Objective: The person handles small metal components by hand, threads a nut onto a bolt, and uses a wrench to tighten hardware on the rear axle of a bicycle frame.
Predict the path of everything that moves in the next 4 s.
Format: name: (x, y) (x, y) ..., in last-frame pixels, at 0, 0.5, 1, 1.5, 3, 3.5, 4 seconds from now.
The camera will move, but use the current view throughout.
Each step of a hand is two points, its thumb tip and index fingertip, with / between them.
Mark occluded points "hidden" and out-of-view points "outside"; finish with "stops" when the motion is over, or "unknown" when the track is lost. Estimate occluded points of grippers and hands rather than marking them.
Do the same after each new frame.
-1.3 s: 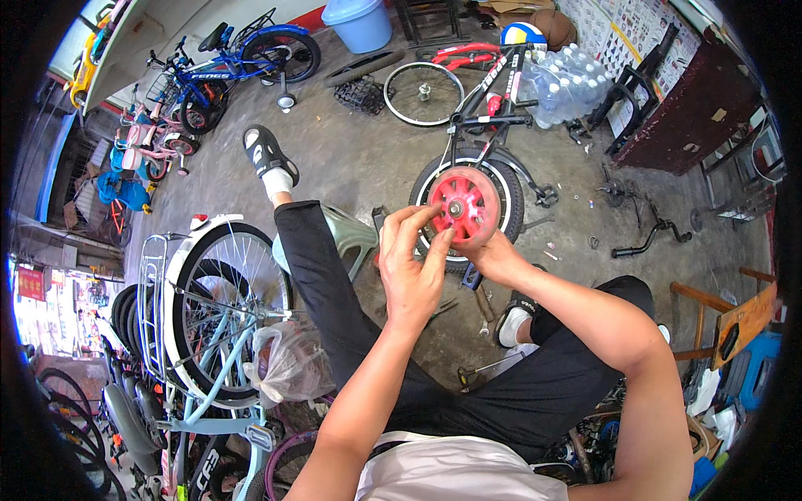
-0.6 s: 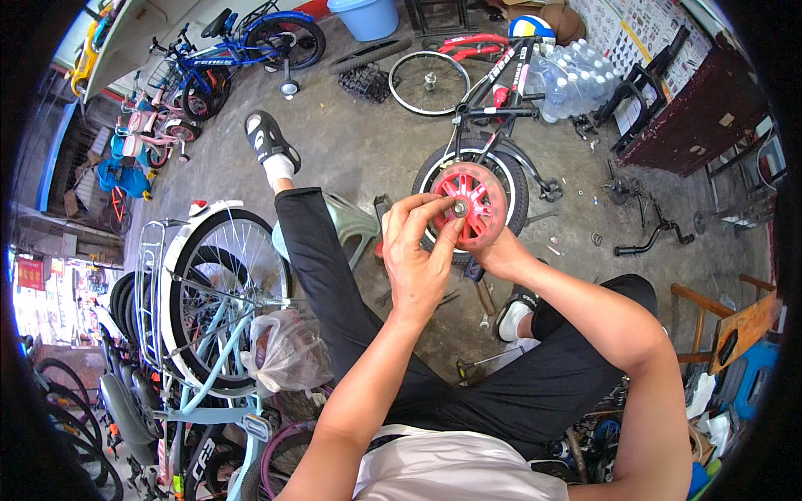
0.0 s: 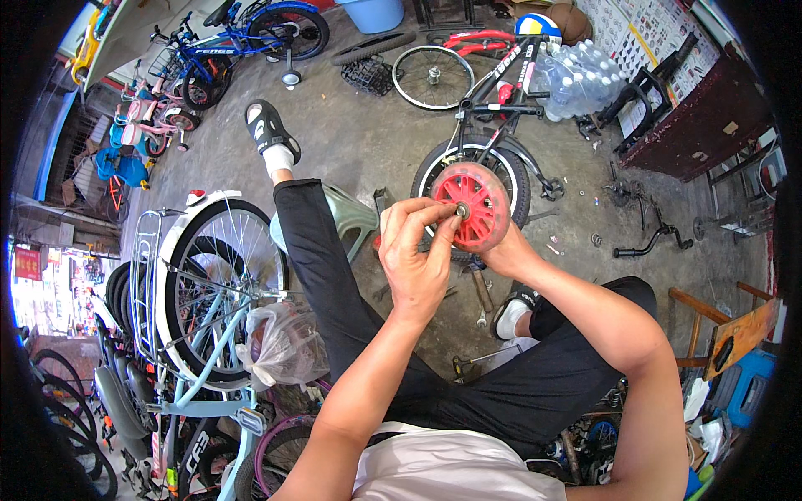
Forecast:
red training wheel with black bracket: (469, 208) (448, 203) (449, 233) (441, 236) (425, 57) (542, 163) (529, 241)
left hand: (453, 219)/(449, 209) (422, 220)/(434, 211) (429, 240)/(433, 237) (414, 241)/(418, 234) (319, 340)/(323, 329) (458, 315)/(460, 309) (505, 280)/(501, 253)
right hand: (457, 235)/(451, 212) (483, 226)/(491, 210) (485, 251)/(491, 227) (479, 246)/(484, 223) (441, 103)/(468, 83) (563, 200)/(570, 175) (546, 251)/(546, 240)

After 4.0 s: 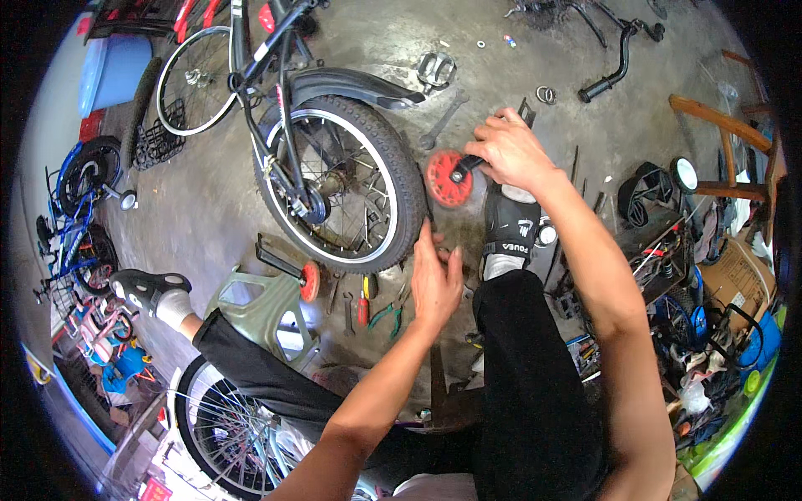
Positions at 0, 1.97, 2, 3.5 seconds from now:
red training wheel with black bracket: (452, 177) (480, 166) stops
left hand: (455, 252)/(426, 222) (460, 236)/(452, 227) (458, 244)/(450, 235) (349, 317)/(337, 320)
right hand: (486, 165)/(475, 152) (514, 132)/(512, 105) (528, 124)/(534, 96) (535, 131)/(530, 119)

